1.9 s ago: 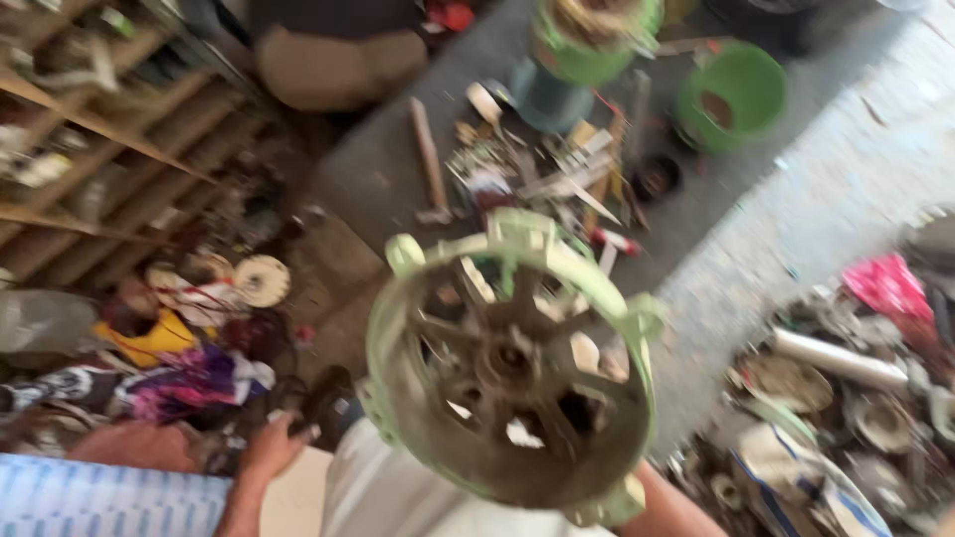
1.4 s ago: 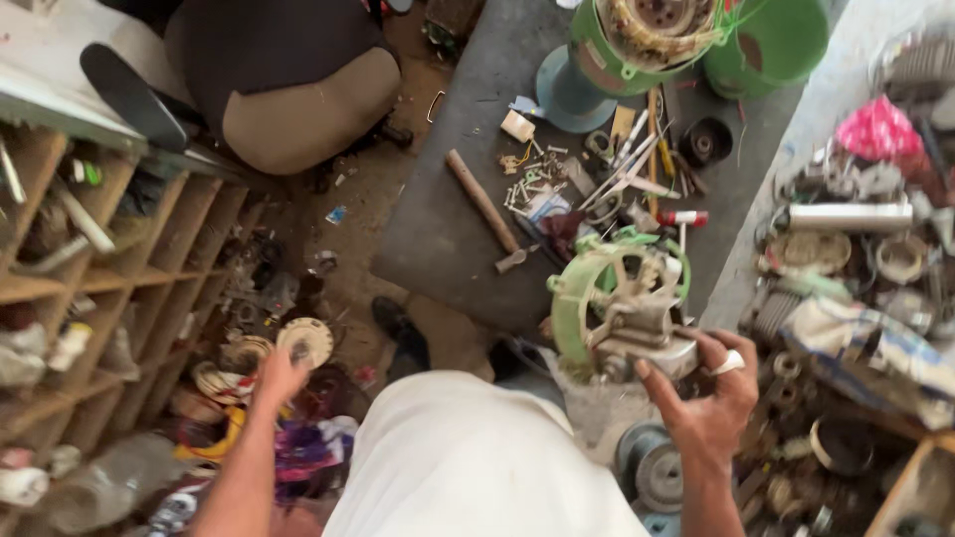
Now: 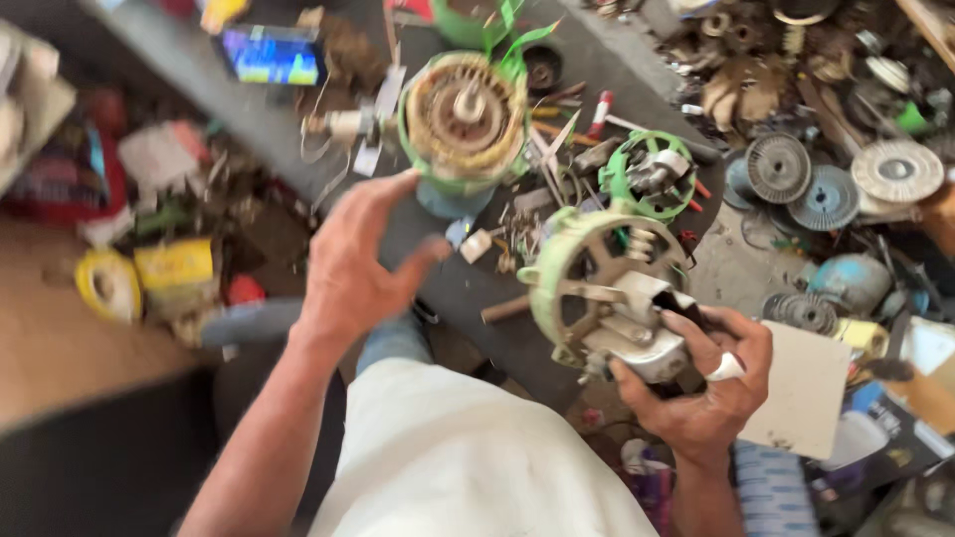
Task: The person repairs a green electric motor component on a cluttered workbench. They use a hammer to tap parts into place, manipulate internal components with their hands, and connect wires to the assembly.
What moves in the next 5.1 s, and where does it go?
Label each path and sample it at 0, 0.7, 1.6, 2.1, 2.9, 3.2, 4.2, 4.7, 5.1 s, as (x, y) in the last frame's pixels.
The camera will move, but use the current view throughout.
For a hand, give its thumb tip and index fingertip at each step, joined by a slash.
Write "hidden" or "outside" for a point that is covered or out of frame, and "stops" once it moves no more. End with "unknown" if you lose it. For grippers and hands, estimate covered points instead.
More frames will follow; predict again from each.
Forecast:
pale green motor end cover with gearbox: (612, 298) (493, 159) (473, 127) (437, 120) (461, 152) (466, 148) (479, 123) (515, 132) (542, 117)
left hand: (435, 242)/(406, 179) (387, 192)/(446, 35) (420, 219)/(462, 81) (402, 215)/(404, 91) (460, 259)/(366, 80) (467, 244)/(366, 56) (414, 202)/(495, 35) (429, 148)/(552, 74) (454, 119)/(571, 62)
right hand: (620, 356)/(673, 316) (475, 245)/(525, 190) (406, 214)/(449, 152) (401, 205)/(460, 140) (535, 269)/(561, 242) (549, 278)/(568, 241) (604, 203)/(591, 158) (574, 232)/(573, 213) (558, 237)/(575, 232)

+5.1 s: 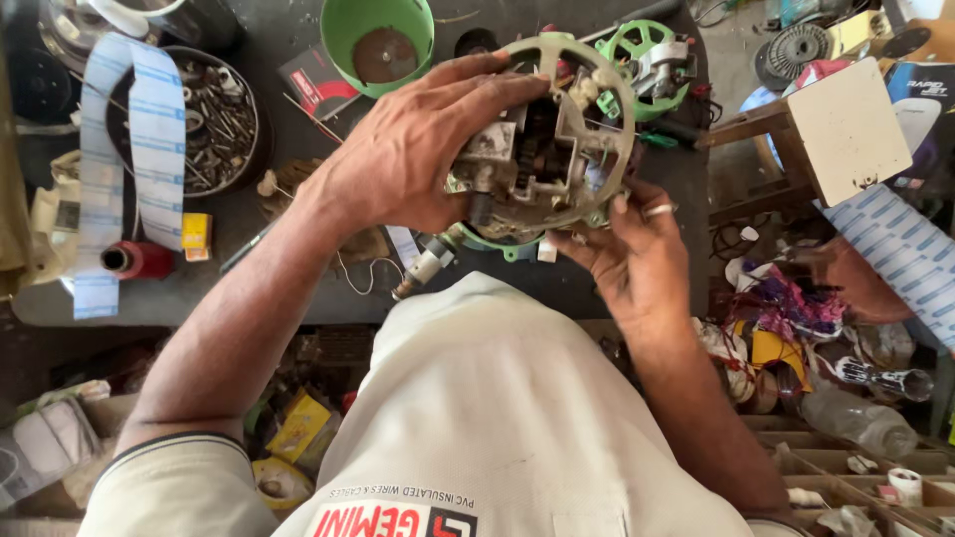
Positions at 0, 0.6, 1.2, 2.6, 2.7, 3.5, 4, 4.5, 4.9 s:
pale green motor end cover with gearbox: (545, 137) (527, 173) (454, 132) (495, 119) (494, 121) (491, 129) (500, 138) stops
bright green motor lead wires: (522, 110) (522, 110) (559, 118) (537, 114) (538, 114) (536, 114) (560, 113) (549, 126) (552, 124)
left hand: (468, 196)/(539, 79) (419, 236)/(488, 213) (350, 201)/(363, 160) (409, 209)/(442, 148) (411, 206)/(446, 150) (413, 206)/(449, 148) (423, 207)/(462, 156) (428, 205)/(468, 153) (423, 202)/(478, 142)
right hand: (617, 203)/(614, 182) (559, 268)/(570, 226) (530, 126)/(550, 72) (544, 100)/(535, 66) (543, 103)/(533, 75) (543, 140)/(535, 99) (553, 118)/(542, 127) (545, 96)/(525, 105) (561, 108)/(537, 54)

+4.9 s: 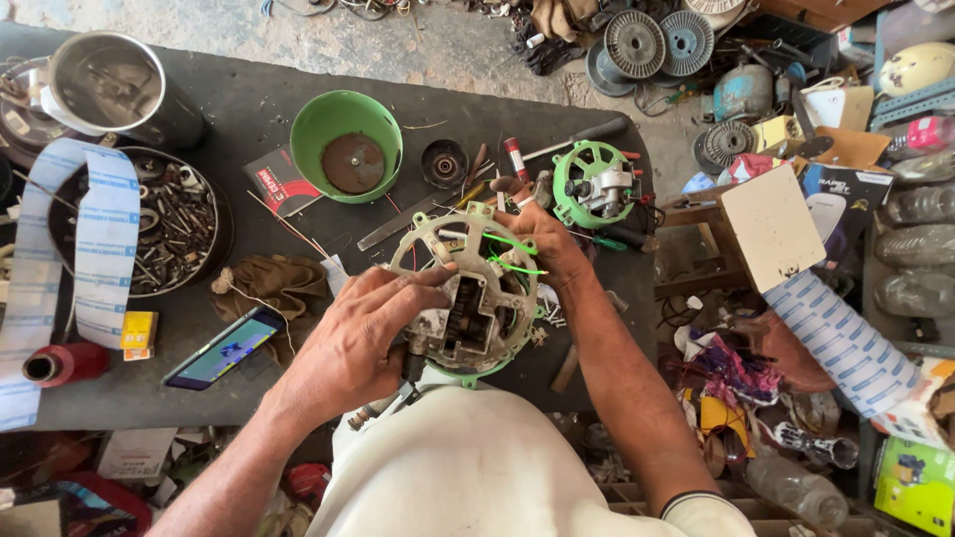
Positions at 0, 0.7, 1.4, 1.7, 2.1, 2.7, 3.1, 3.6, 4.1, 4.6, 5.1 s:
left hand: (387, 353)/(443, 303) (387, 351)/(444, 288) (399, 353)/(450, 301) (396, 360)/(452, 295) (391, 359)/(450, 295) (397, 353)/(448, 292) (388, 350)/(446, 291) (390, 356)/(450, 298) (384, 362)/(444, 303) (387, 376)/(456, 324) (414, 364)/(448, 304)
right hand: (520, 244)/(497, 185) (490, 271)/(460, 253) (517, 261)/(508, 245) (507, 325)/(487, 289) (492, 344)/(482, 306) (479, 336)/(480, 298) (476, 334)/(483, 301) (488, 341)/(483, 311) (547, 305)/(544, 249) (527, 280)/(494, 264) (538, 321)/(552, 232)

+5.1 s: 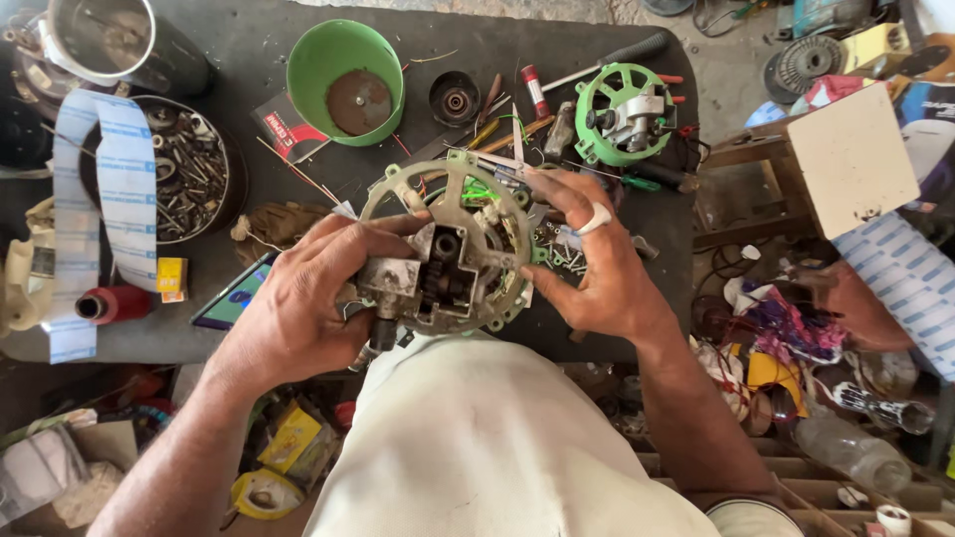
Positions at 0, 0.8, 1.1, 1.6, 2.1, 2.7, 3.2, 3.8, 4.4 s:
pale green motor end cover with gearbox: (445, 249) (481, 256) (480, 258) (479, 260) (468, 263) (464, 250) (458, 255) (461, 263) (461, 264)
bright green motor lead wires: (476, 191) (476, 191) (476, 191) (476, 191) (503, 216) (521, 180) (504, 241) (529, 205) (508, 226)
left hand: (377, 317)/(405, 254) (422, 336)/(473, 276) (429, 342)/(488, 270) (423, 330)/(480, 268) (413, 343)/(474, 270) (407, 335)/(472, 266) (390, 321)/(474, 253) (454, 224)/(439, 197) (432, 231)/(445, 226)
right hand: (522, 275)/(530, 173) (544, 282)/(538, 202) (535, 279)/(532, 207) (531, 256)/(517, 198) (493, 240)/(470, 215) (510, 189)/(501, 171) (508, 234)/(484, 201) (537, 211)/(533, 192) (511, 247)/(493, 194)

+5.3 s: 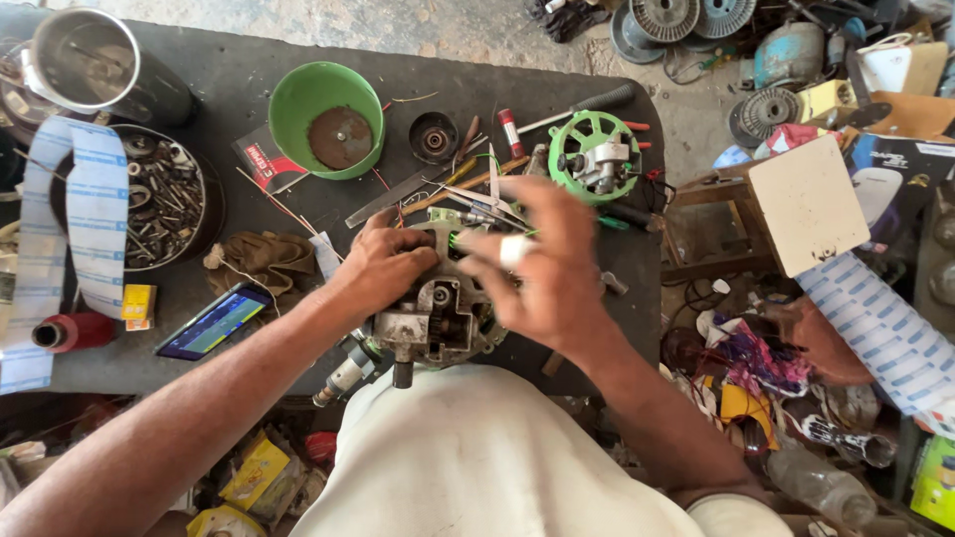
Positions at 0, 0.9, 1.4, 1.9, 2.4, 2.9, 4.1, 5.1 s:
pale green motor end cover with gearbox: (437, 295) (461, 305) (449, 303) (449, 290) (441, 284) (443, 267) (437, 258) (435, 267)
bright green motor lead wires: (457, 242) hidden hidden hidden hidden hidden (486, 201) (477, 194)
left hand: (430, 256)/(433, 243) (453, 253)/(456, 241) (457, 238)/(452, 235) (449, 230)/(443, 230) (438, 234)/(436, 236) (447, 238)/(441, 230) (430, 211)/(420, 195) (454, 184)/(449, 184)
right hand: (483, 261)/(483, 237) (490, 257)/(472, 238) (495, 251)/(474, 235) (472, 244)/(468, 220) (495, 239)/(468, 230) (500, 225)/(474, 219) (519, 189)/(522, 187) (503, 198)/(510, 196)

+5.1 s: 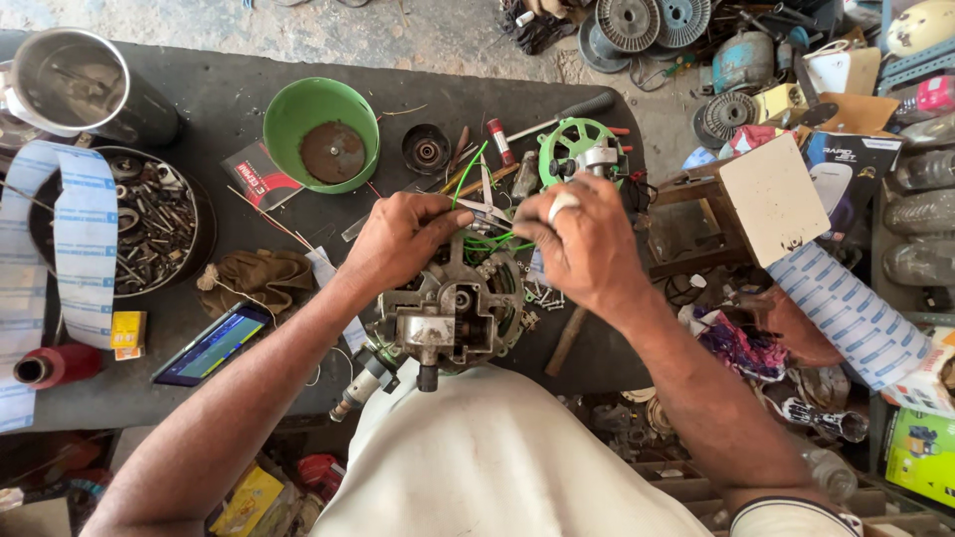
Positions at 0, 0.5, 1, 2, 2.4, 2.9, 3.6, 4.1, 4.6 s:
bright green motor lead wires: (485, 224) (482, 227) (480, 246) (482, 218) (483, 262) (441, 277) (483, 261) stops
left hand: (466, 218)/(458, 216) (471, 221)/(463, 219) (468, 228)/(456, 225) (469, 245)/(469, 227) (439, 254)/(463, 243) (420, 261)/(443, 267) (387, 324)/(379, 258) (402, 332)/(398, 281) (372, 313)/(384, 276)
right hand: (517, 230)/(523, 227) (510, 222)/(516, 223) (520, 282)/(517, 272) (499, 218)/(503, 211) (510, 251)/(497, 220) (508, 270)/(501, 241) (513, 259)/(506, 233) (504, 244)/(503, 227) (512, 258)/(493, 226)

